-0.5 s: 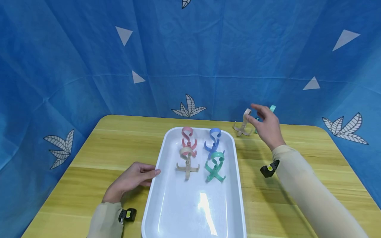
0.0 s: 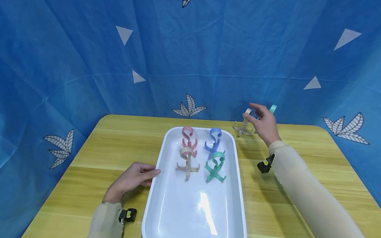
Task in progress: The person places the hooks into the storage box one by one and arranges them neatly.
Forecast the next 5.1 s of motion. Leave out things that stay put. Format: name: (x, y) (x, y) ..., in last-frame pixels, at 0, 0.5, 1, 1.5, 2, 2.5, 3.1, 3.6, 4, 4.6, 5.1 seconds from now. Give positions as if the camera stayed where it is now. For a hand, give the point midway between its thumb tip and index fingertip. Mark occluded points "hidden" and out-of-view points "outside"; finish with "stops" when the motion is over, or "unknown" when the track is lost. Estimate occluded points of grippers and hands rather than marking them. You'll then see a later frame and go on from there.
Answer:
beige plastic hook: (245, 124) (244, 124) (244, 122) (248, 124) (251, 126) (253, 130) (248, 145) (240, 161) (232, 172) (208, 185) (194, 188)
right hand: (247, 109) (247, 111) (248, 110) (251, 111) (253, 114) (256, 119) (252, 134) (244, 154) (234, 165) (206, 179) (192, 181)

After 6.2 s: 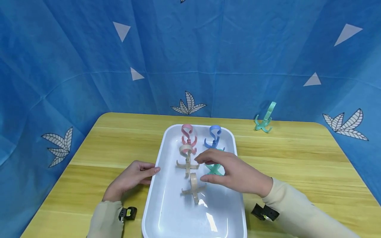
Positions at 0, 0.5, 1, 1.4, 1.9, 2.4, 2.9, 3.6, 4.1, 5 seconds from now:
right hand: (199, 170) (218, 154) (241, 134) (254, 123) (266, 113) (270, 106) (275, 102) (271, 103) (272, 103) (272, 109)

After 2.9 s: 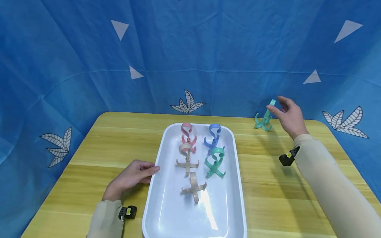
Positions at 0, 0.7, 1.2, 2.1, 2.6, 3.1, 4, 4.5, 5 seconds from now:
green plastic hook: (266, 116) (265, 116) (267, 116) (266, 121) (265, 124) (267, 128) (267, 141) (261, 149) (254, 154)
right hand: (274, 100) (271, 102) (272, 102) (271, 108) (270, 110) (272, 115) (271, 129) (268, 138) (261, 147)

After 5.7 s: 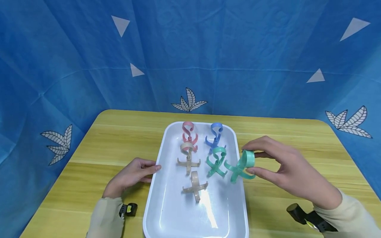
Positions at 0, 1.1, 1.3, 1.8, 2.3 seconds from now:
green plastic hook: (242, 166) (225, 183) (223, 187) (221, 190) (220, 189)
right hand: (246, 162) (225, 178) (224, 183) stops

